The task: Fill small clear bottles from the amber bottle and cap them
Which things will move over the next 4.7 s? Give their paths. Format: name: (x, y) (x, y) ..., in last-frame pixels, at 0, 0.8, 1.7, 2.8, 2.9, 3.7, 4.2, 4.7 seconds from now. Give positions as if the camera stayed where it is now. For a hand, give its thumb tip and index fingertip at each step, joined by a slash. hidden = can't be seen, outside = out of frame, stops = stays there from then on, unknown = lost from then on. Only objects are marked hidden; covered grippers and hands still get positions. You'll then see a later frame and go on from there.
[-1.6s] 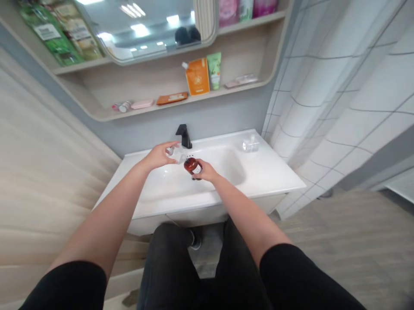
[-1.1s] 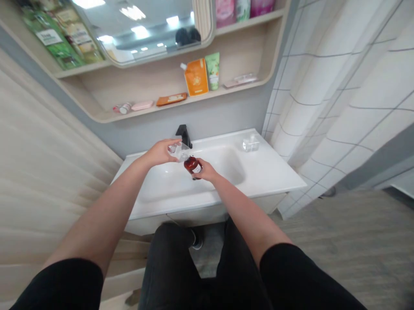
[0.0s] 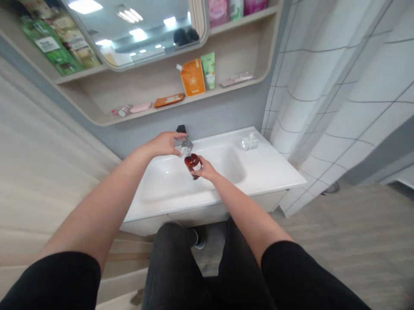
amber bottle with white label: (193, 163) (194, 162) (193, 163) (244, 157) (246, 156) (261, 160) stops
small clear square bottle: (183, 146) (186, 143) (181, 146) (167, 180) (168, 181) (171, 184) (190, 178) (197, 180)
left hand: (183, 156)/(188, 137) (185, 153)/(192, 136) (182, 157)/(185, 138) (170, 186)/(165, 180) (170, 186)/(165, 180) (174, 191)/(169, 179) (165, 189)/(161, 179) (117, 204)/(109, 202)

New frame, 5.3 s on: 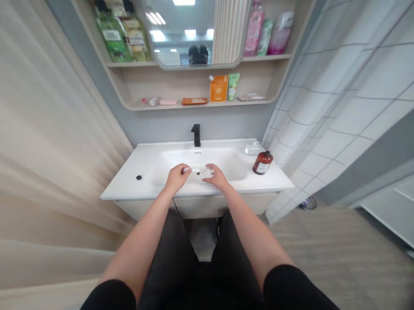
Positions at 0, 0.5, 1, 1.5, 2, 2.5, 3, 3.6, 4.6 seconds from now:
white pump cap with tube: (187, 171) (196, 173) (193, 170) stops
left hand: (191, 170)/(191, 169) (201, 174)/(199, 170) (196, 171)/(196, 167) stops

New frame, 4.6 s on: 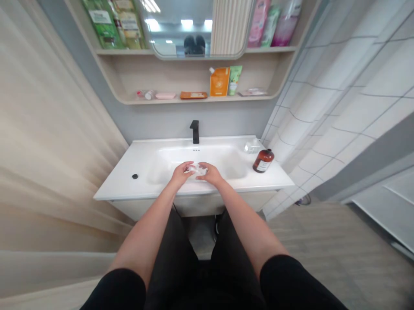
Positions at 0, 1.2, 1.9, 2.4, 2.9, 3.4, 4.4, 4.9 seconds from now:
small clear square bottle: (198, 171) (135, 159) stops
small clear square bottle: (253, 146) (253, 146) (253, 146) (253, 146) (238, 149) (223, 152) (190, 171) (192, 173)
white pump cap with tube: (191, 168) (130, 152) stops
white pump cap with tube: (256, 140) (256, 140) (256, 140) (256, 140) (241, 143) (225, 145) (189, 167) (192, 167)
left hand: (195, 172)/(194, 163) (135, 152)/(129, 150) (154, 156)/(150, 153) (188, 178)/(186, 179) (188, 179)/(185, 180) (190, 180)/(187, 170) (188, 176)/(188, 165) (192, 169)/(195, 166)
right hand: (196, 179)/(198, 164) (198, 173)/(199, 170) (199, 172)/(200, 171) (219, 152)/(218, 149) unknown

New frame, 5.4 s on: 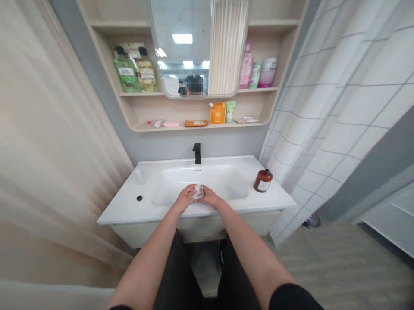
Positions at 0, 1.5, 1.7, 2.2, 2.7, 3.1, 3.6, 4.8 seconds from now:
white pump cap with tube: (197, 188) (195, 188) (195, 188) (194, 188) (192, 185) (190, 182) (190, 180) (124, 201)
left hand: (197, 190)/(199, 187) (200, 194)/(196, 187) (200, 194)/(195, 186) (199, 194)/(195, 185) (194, 186)/(192, 182) (194, 182)/(196, 176) (193, 182)/(193, 175) (134, 197)/(128, 198)

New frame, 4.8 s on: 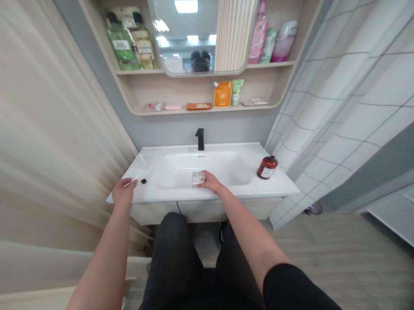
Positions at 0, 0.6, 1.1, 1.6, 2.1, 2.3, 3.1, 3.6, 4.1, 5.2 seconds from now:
amber bottle with white label: (267, 168) (267, 168) (267, 168) (267, 168) (267, 168) (266, 167) (205, 172) stops
small clear square bottle: (199, 178) (199, 178) (198, 176) (192, 173) (190, 173) (190, 173) (186, 171) (189, 166) stops
left hand: (139, 180)/(133, 180) (133, 182)/(124, 180) (197, 185)/(195, 172) (195, 179)/(190, 170) (192, 178)/(187, 169) (192, 178)/(187, 169) (188, 176)/(185, 167) (191, 171)/(187, 161) (193, 174)/(188, 164) (193, 174)/(187, 163)
right hand: (197, 186)/(198, 176) (197, 186)/(199, 177) (196, 183)/(198, 174) (203, 172)/(210, 162) (261, 168)/(284, 161) (256, 170)/(270, 163) (201, 180)/(204, 168) (202, 181)/(204, 170) stops

